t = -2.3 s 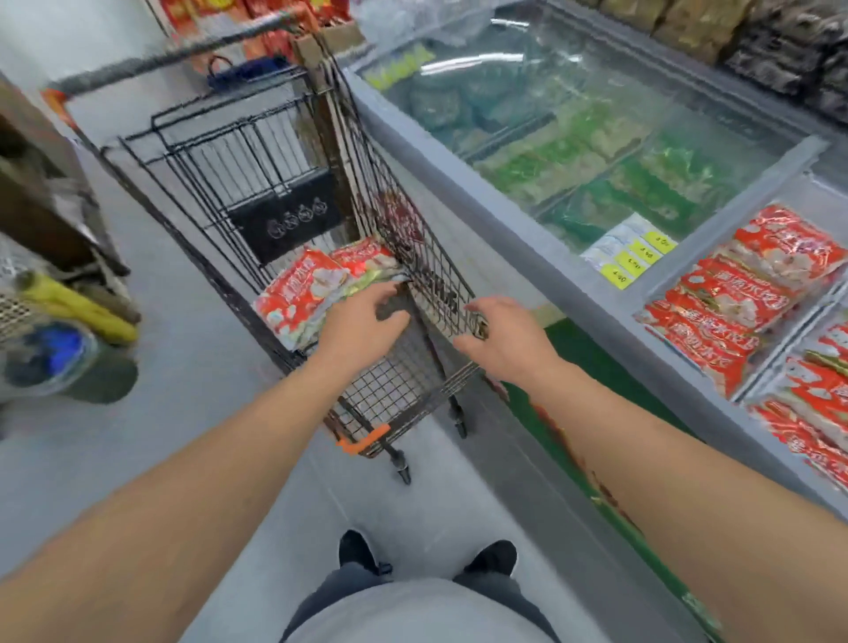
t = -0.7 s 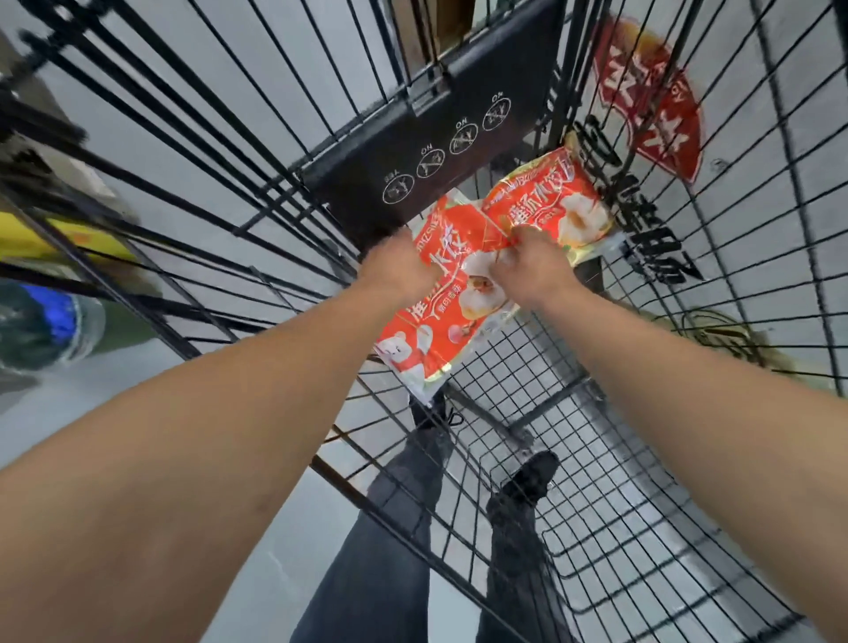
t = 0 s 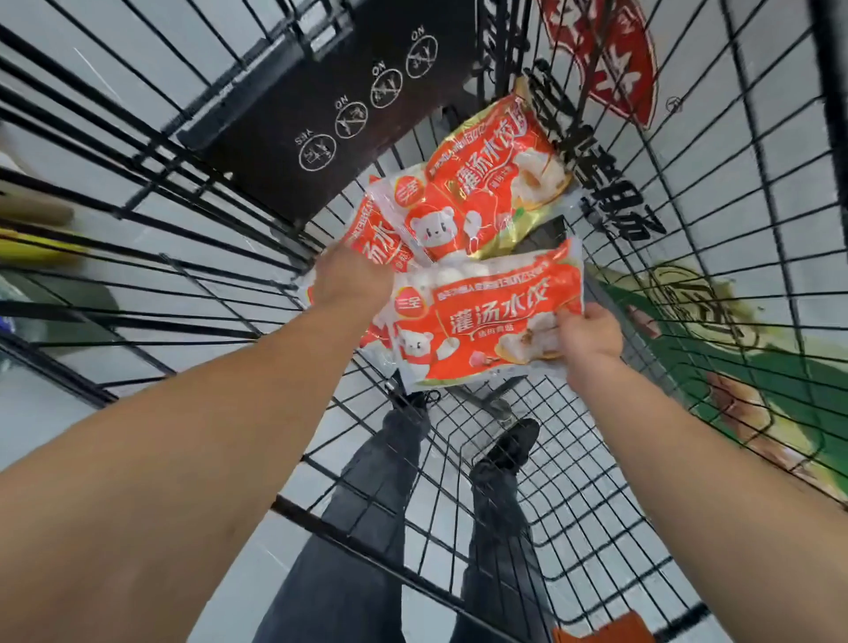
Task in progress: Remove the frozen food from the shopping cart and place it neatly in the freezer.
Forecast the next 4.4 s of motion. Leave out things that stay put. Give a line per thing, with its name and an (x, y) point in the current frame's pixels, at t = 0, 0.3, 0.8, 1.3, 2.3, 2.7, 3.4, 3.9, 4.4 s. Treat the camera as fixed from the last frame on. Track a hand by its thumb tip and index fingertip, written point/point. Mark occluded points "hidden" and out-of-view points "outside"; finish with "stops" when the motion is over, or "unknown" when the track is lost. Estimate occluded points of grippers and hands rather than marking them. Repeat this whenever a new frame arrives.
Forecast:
red dumpling bag with white edges: (485, 316) (513, 336) (519, 362) (567, 375) outside outside outside outside outside
left hand: (371, 272)/(357, 269) (424, 329)/(420, 330) (447, 351)/(441, 354) (495, 348)/(498, 354) outside outside outside outside outside
right hand: (561, 308)/(559, 315) (574, 335)/(574, 336) (590, 370)/(584, 370) (643, 396)/(639, 405) outside outside outside outside outside

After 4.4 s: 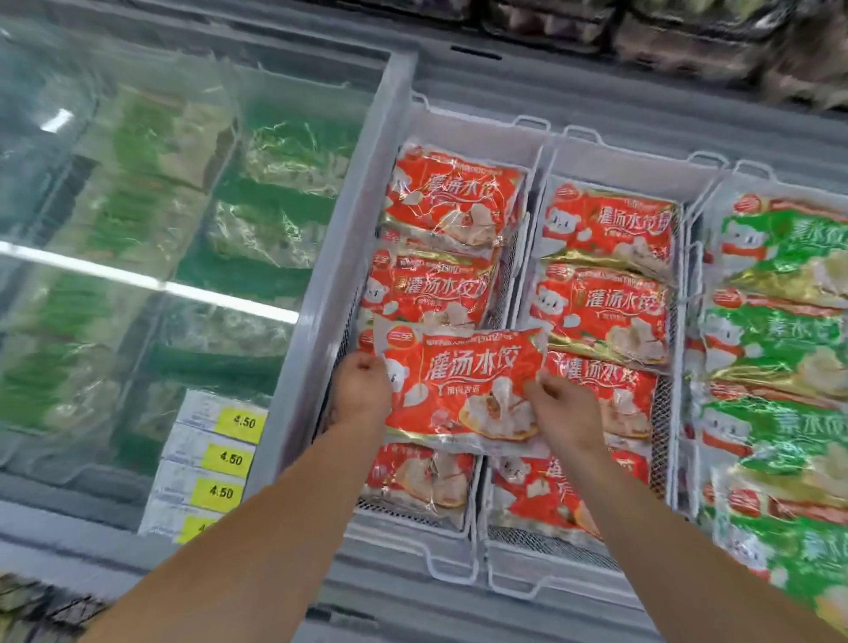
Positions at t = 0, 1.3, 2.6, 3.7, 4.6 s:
red dumpling bag with white edges: (460, 386) (421, 335) (422, 369) stops
left hand: (372, 358)/(380, 361) (407, 413)/(391, 355) (422, 438)/(408, 399) outside outside
right hand: (528, 382)/(529, 409) (466, 409)/(452, 369) (459, 456)/(464, 416) outside outside

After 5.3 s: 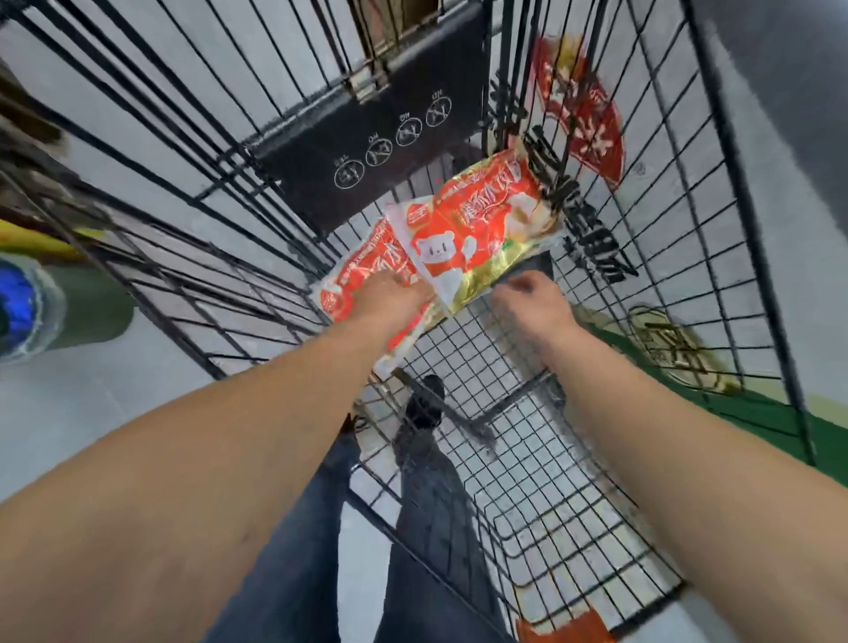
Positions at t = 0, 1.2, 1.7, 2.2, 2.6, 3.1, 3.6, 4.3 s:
red dumpling bag with gold trim: (477, 225) (451, 252) (498, 317) outside outside outside outside outside
left hand: (429, 284)/(416, 287) (383, 262)/(387, 263) (409, 268)/(412, 290) (513, 590)/(476, 565) outside outside outside outside
right hand: (492, 284)/(507, 280) (521, 229)/(517, 235) (590, 356)/(596, 362) outside outside outside outside outside

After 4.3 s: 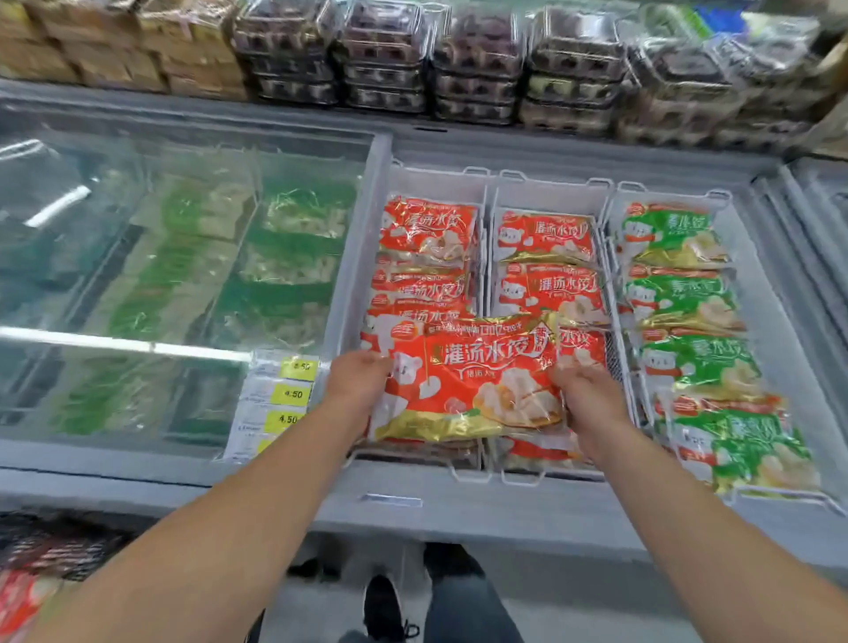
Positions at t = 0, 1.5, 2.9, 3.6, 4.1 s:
red dumpling bag with gold trim: (466, 378) (425, 262) (420, 306) stops
left hand: (404, 362)/(402, 368) (427, 299)/(410, 278) outside outside outside
right hand: (544, 373)/(544, 377) (474, 299)/(464, 270) outside outside outside

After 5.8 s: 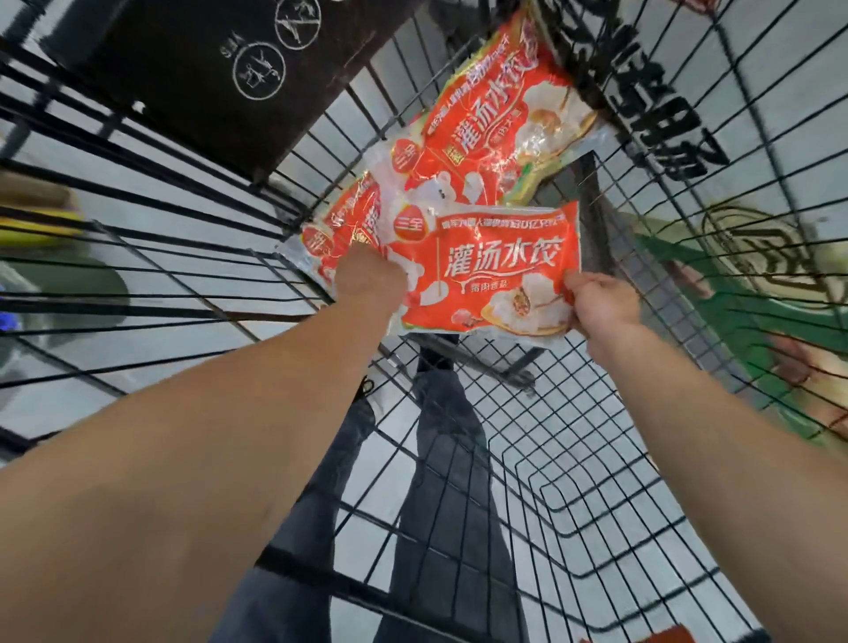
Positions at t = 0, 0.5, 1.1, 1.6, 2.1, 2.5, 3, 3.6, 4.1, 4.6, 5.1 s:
red dumpling bag with white edges: (480, 269) (494, 276) (516, 422) hidden hidden hidden hidden hidden hidden outside outside
left hand: (381, 268)/(375, 262) (397, 252)/(396, 258) (306, 288)/(278, 320) unknown
right hand: (565, 275)/(564, 282) (579, 296)/(581, 299) (705, 504)/(707, 518) unknown

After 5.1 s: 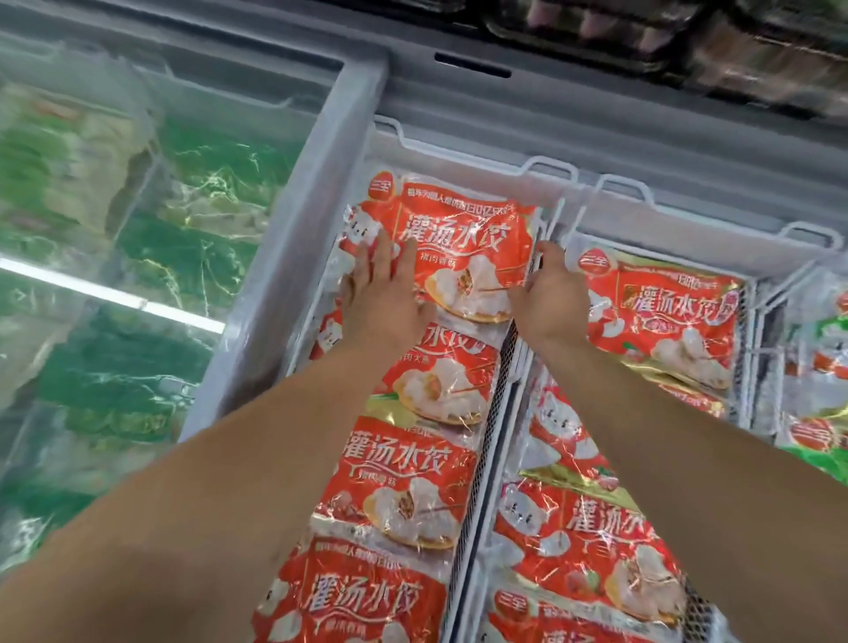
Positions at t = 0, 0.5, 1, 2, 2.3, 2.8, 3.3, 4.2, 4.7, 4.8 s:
left hand: (428, 300)/(406, 233) (428, 416)/(404, 363) outside outside outside outside outside outside outside outside
right hand: (516, 285)/(535, 250) (519, 416)/(535, 368) outside outside outside outside outside outside outside outside

